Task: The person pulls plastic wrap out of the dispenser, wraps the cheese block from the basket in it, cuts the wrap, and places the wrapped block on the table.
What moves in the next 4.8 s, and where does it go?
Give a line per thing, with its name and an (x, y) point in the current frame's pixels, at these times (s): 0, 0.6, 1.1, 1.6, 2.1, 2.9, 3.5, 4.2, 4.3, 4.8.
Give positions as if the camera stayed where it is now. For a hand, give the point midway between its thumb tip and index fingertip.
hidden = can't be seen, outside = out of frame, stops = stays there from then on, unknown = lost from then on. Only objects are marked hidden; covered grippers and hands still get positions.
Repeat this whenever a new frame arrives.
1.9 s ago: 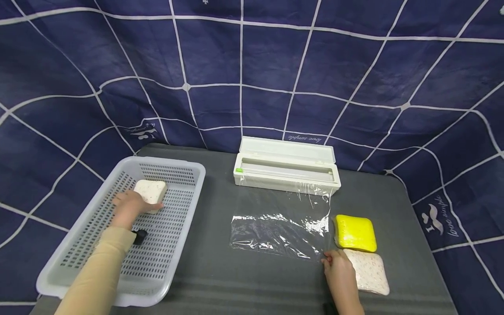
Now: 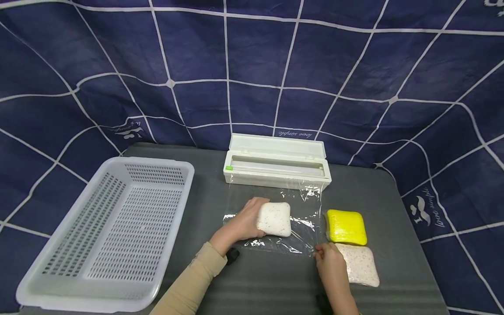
left hand: (264, 220) (262, 224) (258, 220) (236, 250) (235, 249) (235, 241) (233, 233) (238, 220) (241, 219) (247, 218)
right hand: (317, 257) (317, 257) (316, 256) (317, 251) (302, 257) (305, 248) (304, 237) (297, 228) (296, 227) (288, 222)

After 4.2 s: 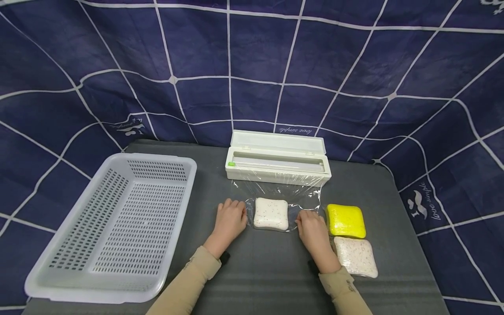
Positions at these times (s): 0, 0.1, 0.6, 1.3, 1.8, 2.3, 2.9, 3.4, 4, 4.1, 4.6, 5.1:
left hand: (240, 216) (243, 214) (249, 213) (240, 229) (252, 226) (256, 224) (260, 223) (260, 221) (261, 225) (261, 226) (261, 228) (261, 231)
right hand: (297, 223) (296, 221) (289, 217) (299, 234) (288, 229) (284, 226) (288, 222) (288, 222) (289, 225) (289, 226) (289, 229) (288, 232)

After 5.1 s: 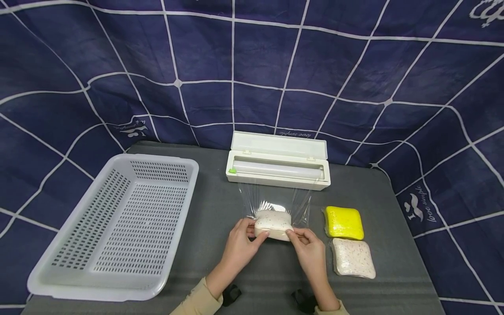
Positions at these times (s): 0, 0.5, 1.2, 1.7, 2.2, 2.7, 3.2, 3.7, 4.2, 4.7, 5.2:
white speckled cheese block: (273, 225) (272, 228) (271, 232) (273, 228) (277, 214) (276, 202) (274, 196) (272, 192) stops
clear plastic wrap sheet: (274, 209) (274, 210) (272, 212) (274, 210) (277, 203) (276, 196) (275, 194) stops
left hand: (261, 232) (259, 234) (259, 239) (260, 235) (263, 220) (262, 204) (259, 192) (258, 188) (251, 183) (234, 167) (234, 168)
right hand: (287, 234) (286, 236) (285, 241) (288, 235) (292, 216) (289, 205) (286, 196) (284, 190) (286, 186) (247, 166) (231, 167)

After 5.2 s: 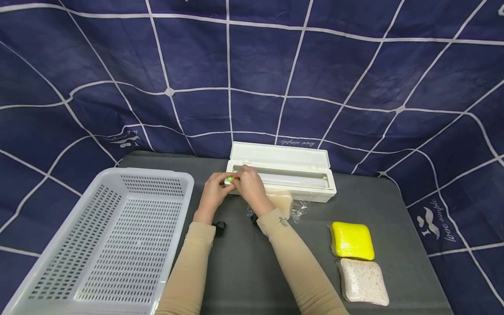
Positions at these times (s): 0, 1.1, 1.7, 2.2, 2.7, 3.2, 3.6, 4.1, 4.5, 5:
green slide cutter on the dispenser: (230, 179) (307, 186) (326, 188) (331, 189) stops
left hand: (232, 180) (232, 180) (233, 181) (232, 180) (235, 185) (237, 196) (236, 195) (254, 189) (251, 198) (252, 199)
right hand: (229, 180) (306, 186) (328, 190) (334, 191) (320, 190) (320, 203) (320, 202) (298, 193) (297, 198) (295, 201)

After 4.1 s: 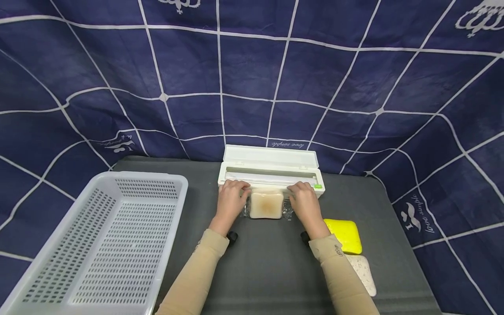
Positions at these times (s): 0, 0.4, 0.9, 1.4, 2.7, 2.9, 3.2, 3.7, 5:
white speckled cheese block: (266, 205) (266, 205) (266, 205) (267, 206) (265, 232) (264, 233) (263, 232) (262, 230) (260, 228)
clear plastic wrap sheet: (267, 203) (267, 205) (267, 205) (267, 206) (265, 233) (262, 234) (260, 233) (258, 232) (259, 228)
left hand: (247, 189) (244, 198) (245, 199) (251, 206) (243, 227) (226, 221) (233, 236) (228, 231) (252, 234)
right hand: (288, 192) (287, 197) (285, 199) (279, 205) (279, 227) (276, 223) (266, 234) (265, 235) (261, 233)

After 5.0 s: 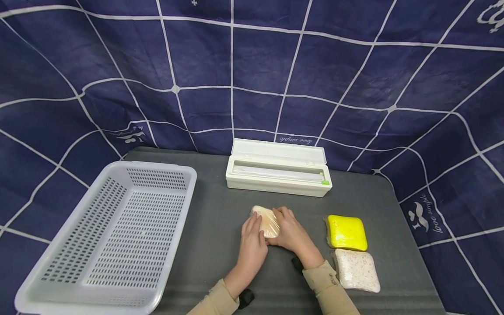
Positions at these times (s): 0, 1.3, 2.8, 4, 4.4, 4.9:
left hand: (258, 228) (244, 212) (252, 216) stops
right hand: (266, 228) (266, 228) (297, 231) (269, 231) (263, 236) (277, 216)

